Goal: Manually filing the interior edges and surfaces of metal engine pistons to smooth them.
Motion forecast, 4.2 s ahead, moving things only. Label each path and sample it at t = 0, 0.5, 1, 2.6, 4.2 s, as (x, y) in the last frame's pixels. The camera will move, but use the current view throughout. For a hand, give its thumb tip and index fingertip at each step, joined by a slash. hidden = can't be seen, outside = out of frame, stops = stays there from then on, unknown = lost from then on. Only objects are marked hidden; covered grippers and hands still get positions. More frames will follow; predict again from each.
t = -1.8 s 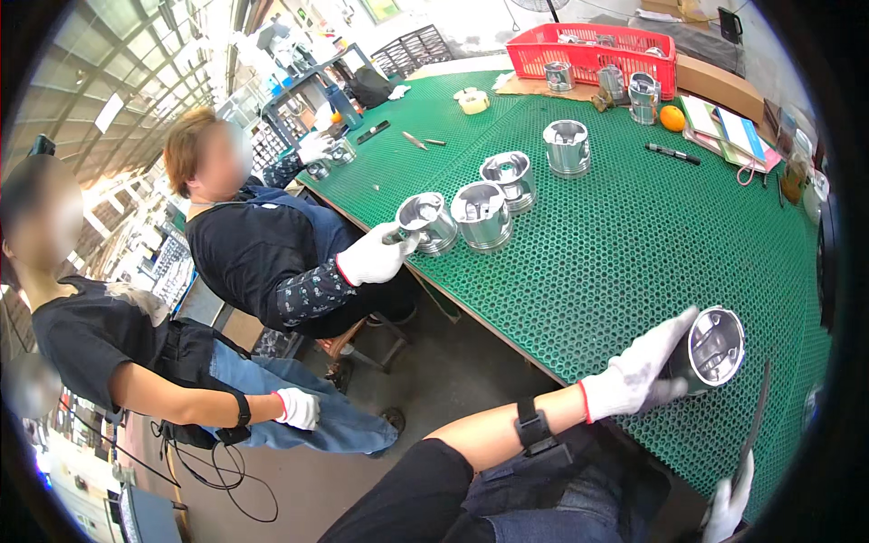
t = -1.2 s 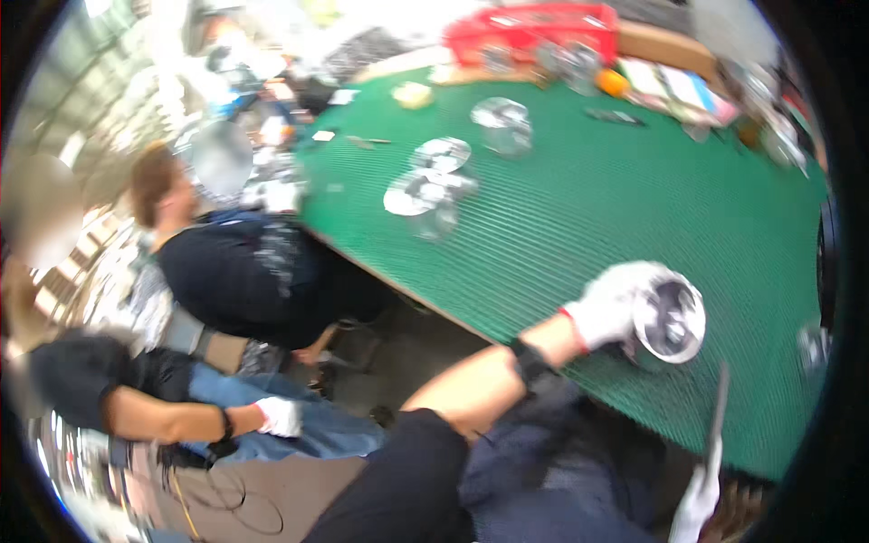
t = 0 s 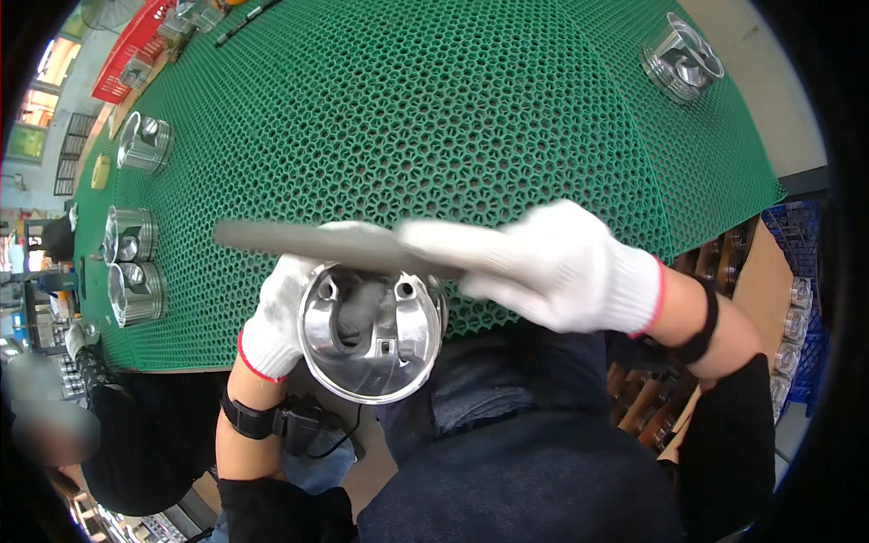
flat metal file: (339, 246) (496, 170) (347, 266) (581, 129) outside
shiny metal piston: (371, 330) (351, 241) (354, 281) (360, 294) (117, 326)
shiny metal piston: (680, 60) (680, 60) (680, 60) (680, 60) (601, 114)
left hand: (362, 276)/(374, 254) (373, 330)/(256, 244) (290, 228)/(344, 207) (332, 347)/(340, 327) (333, 302)/(307, 254)
right hand: (478, 292)/(422, 228) (581, 286)/(564, 225) (480, 314)/(430, 256) (596, 222)/(597, 143) (614, 138)/(592, 69)

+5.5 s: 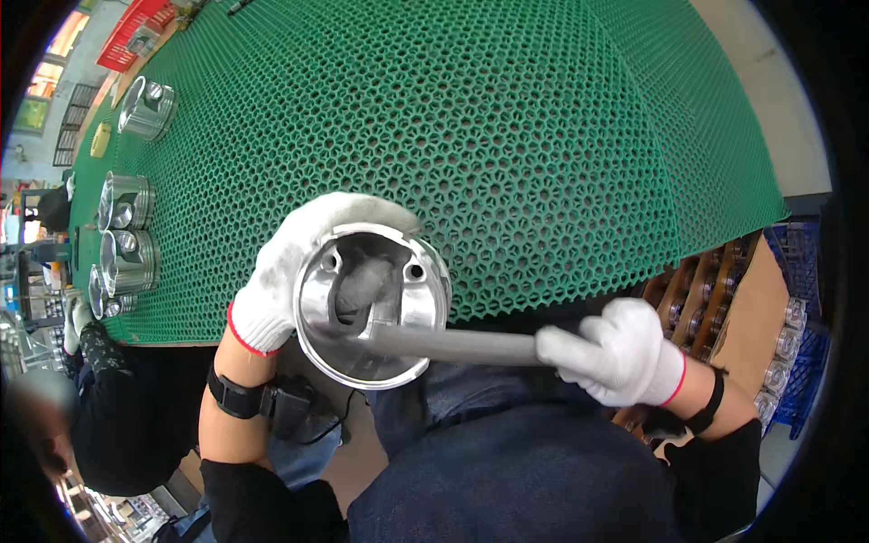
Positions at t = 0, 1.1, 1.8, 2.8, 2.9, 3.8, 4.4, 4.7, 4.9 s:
flat metal file: (468, 345) (525, 191) (483, 327) (541, 105) (538, 104) (586, 145) stops
shiny metal piston: (372, 305) (370, 255) (372, 298) (361, 294) (357, 293) hidden hidden hidden hidden
left hand: (389, 275)/(395, 226) (402, 347)/(272, 225) (383, 264)/(392, 220) (320, 338)/(310, 276) (319, 361)/(315, 307) (135, 146)/(156, 141) (319, 282)/(322, 244) (327, 289)/(321, 254) (352, 297)/(333, 248)
right hand: (536, 367)/(501, 328) (590, 305)/(579, 242) (539, 358)/(498, 297) (600, 176)/(586, 127) (599, 187)/(587, 140) (654, 309)/(671, 279) (711, 364)/(700, 343) (703, 363)/(690, 348) (682, 461)/(682, 451)

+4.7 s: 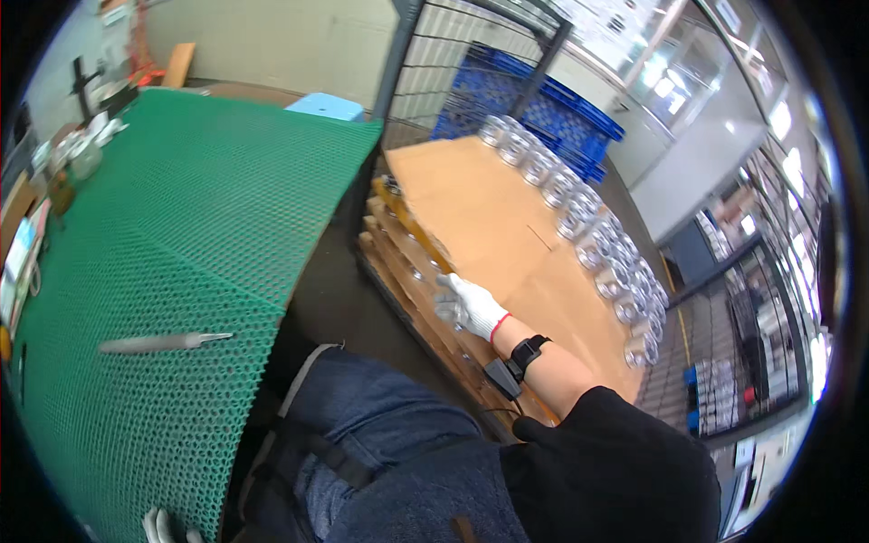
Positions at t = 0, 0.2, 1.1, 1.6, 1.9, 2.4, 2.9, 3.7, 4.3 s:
brown cardboard sheet: (570, 315) (570, 315) (570, 315) (570, 315) (570, 315) (559, 322) (516, 342) hidden hidden
shiny metal piston: hidden hidden hidden (626, 341) (626, 342) (616, 342) (555, 379) (136, 450) (141, 469)
shiny metal piston: hidden hidden (634, 359) (610, 326) (609, 326) (606, 326) (591, 296) (66, 441) (98, 485)
shiny metal piston: hidden hidden hidden hidden hidden hidden hidden (75, 355) (81, 404)
left hand: (187, 531)/(164, 516) (192, 523)/(162, 508) (169, 521)/(151, 512) (172, 524)/(151, 513) (283, 445)/(254, 414) (491, 336)/(465, 327) (449, 324)/(440, 314) unknown
right hand: (457, 272)/(443, 277) (554, 303)/(548, 300) (650, 345)/(639, 323) (620, 320)/(637, 297) (620, 321)/(634, 301) (620, 322)/(628, 307) (582, 299)/(599, 275) (106, 419)/(72, 412) (113, 458)/(97, 467)

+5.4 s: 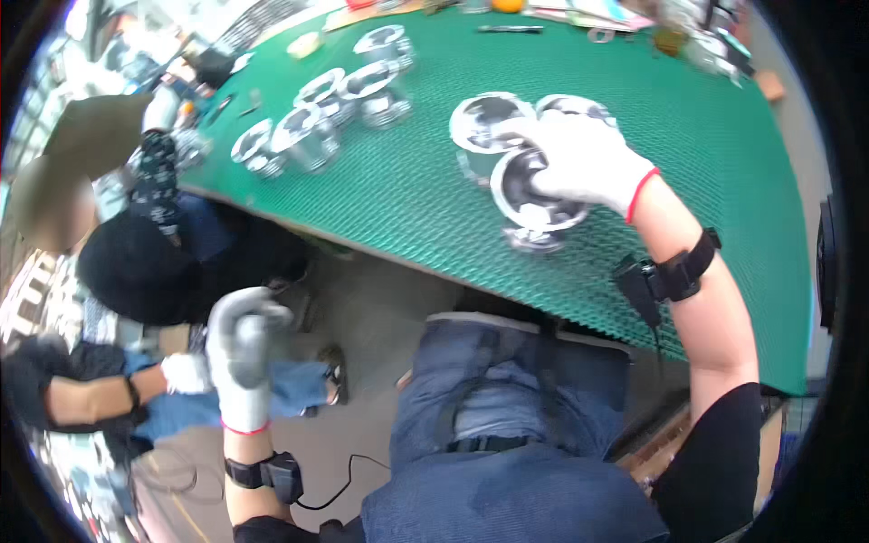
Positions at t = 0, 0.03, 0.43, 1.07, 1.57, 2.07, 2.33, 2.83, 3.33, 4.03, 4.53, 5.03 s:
shiny metal piston: (538, 197) (538, 199) (541, 200) (485, 189) (521, 188) (486, 184) (469, 183) (443, 181) (492, 199) (515, 205) (539, 211) (529, 204)
shiny metal piston: (490, 134) (490, 134) (517, 108) stops
bunch of three metal pistons: hidden hidden hidden hidden hidden hidden outside hidden hidden hidden (757, 222) (737, 197)
left hand: (241, 331)/(244, 307) (294, 312)/(299, 284) (535, 240)/(511, 157) (491, 220)/(497, 166) (521, 230)/(537, 193) (524, 220)/(541, 195) (514, 211)/(531, 192) (417, 204)/(423, 197) (483, 190)/(467, 153) (509, 212)/(491, 169) (515, 232)/(486, 164) (473, 143)/(500, 129)
right hand: (543, 172)/(518, 133) (546, 175)/(524, 130) (694, 290)/(706, 264) (648, 332)/(674, 303) (628, 528)/(656, 528) unknown

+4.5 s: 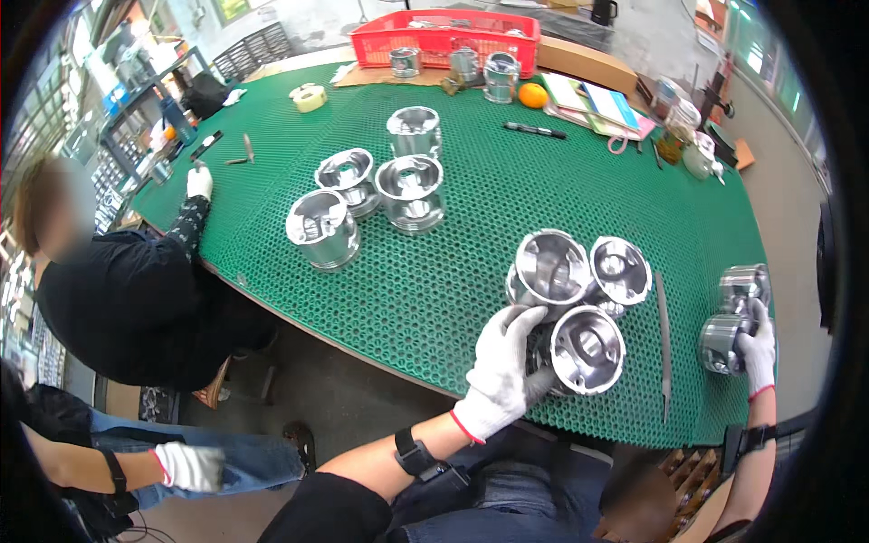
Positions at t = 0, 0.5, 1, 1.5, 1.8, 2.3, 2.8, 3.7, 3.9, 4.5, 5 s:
flat metal file: (664, 345) (664, 345) (656, 332) (644, 348) (616, 422) (539, 371) (586, 433) (594, 408) (576, 429) (529, 317) (698, 335)
shiny metal piston: (581, 350) (612, 340) (569, 327) (561, 380) (562, 381) (578, 387) (570, 389) (536, 369) (546, 368) (557, 374) (422, 295)
left hand: (551, 364)/(540, 305) (546, 294)/(554, 267) (544, 312)/(533, 265) (534, 378)/(539, 334) (534, 374)/(543, 333) (560, 353)/(551, 344) (556, 394)/(555, 359) (484, 374)/(474, 327) (517, 370)/(524, 323) (542, 358)/(542, 338) (384, 270)/(407, 259)
right hand: (746, 333)/(757, 299) (735, 317)/(749, 276) (657, 398)/(669, 372) (647, 402)/(665, 373) (621, 481)/(641, 443) (584, 449)/(583, 407) (613, 460)/(604, 427) (616, 472)/(625, 438) (607, 475)/(610, 441) (582, 388)/(583, 344) (666, 396)/(661, 369)

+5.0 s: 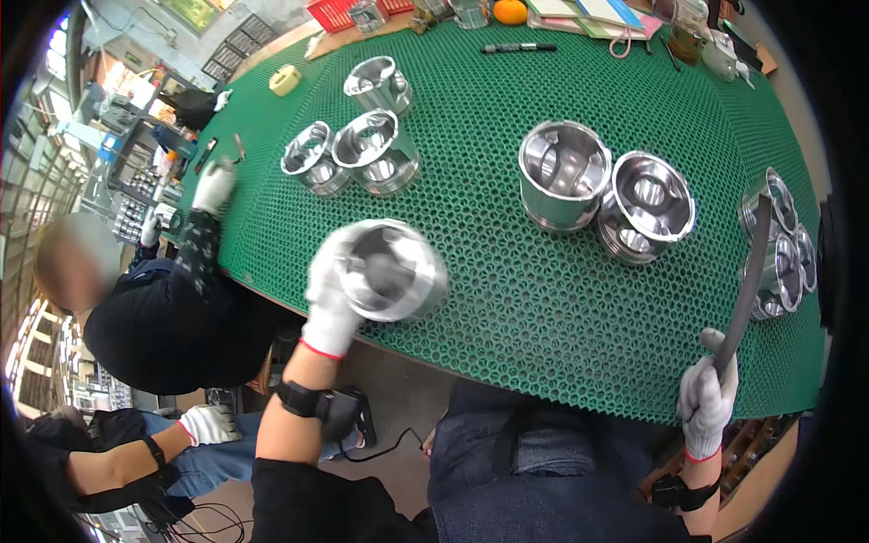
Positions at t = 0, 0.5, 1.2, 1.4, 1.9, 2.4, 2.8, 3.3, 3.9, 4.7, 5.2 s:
flat metal file: (747, 285) (740, 276) (655, 294) (604, 417) (563, 422) (526, 321) (644, 301) (605, 425) (526, 329) (521, 275) (710, 299)
shiny metal piston: (390, 270) (285, 232) hidden hidden hidden hidden hidden hidden hidden hidden hidden
shiny metal piston: (563, 174) (567, 174) (492, 338) (512, 360) (515, 375) (508, 375) (541, 317) (519, 354) (521, 351) (516, 361) (296, 221)
left hand: (354, 248)/(383, 228) (529, 244)/(556, 189) (501, 332)/(483, 284) (521, 346)/(531, 304) (529, 345)/(539, 312) (521, 350)/(529, 320) (556, 361)/(458, 254) (488, 336)/(477, 278) (528, 294)/(544, 295) (539, 327)/(540, 299) (269, 217)/(255, 203)
right hand: (706, 367)/(704, 325) (711, 361)/(702, 316) (662, 391)/(680, 337) (642, 471)/(644, 437) (614, 451)/(598, 420) (610, 386)/(596, 341) (662, 397)/(677, 344) (641, 483)/(651, 442) (610, 405)/(605, 366) (610, 359)/(596, 315) (695, 391)/(715, 345)

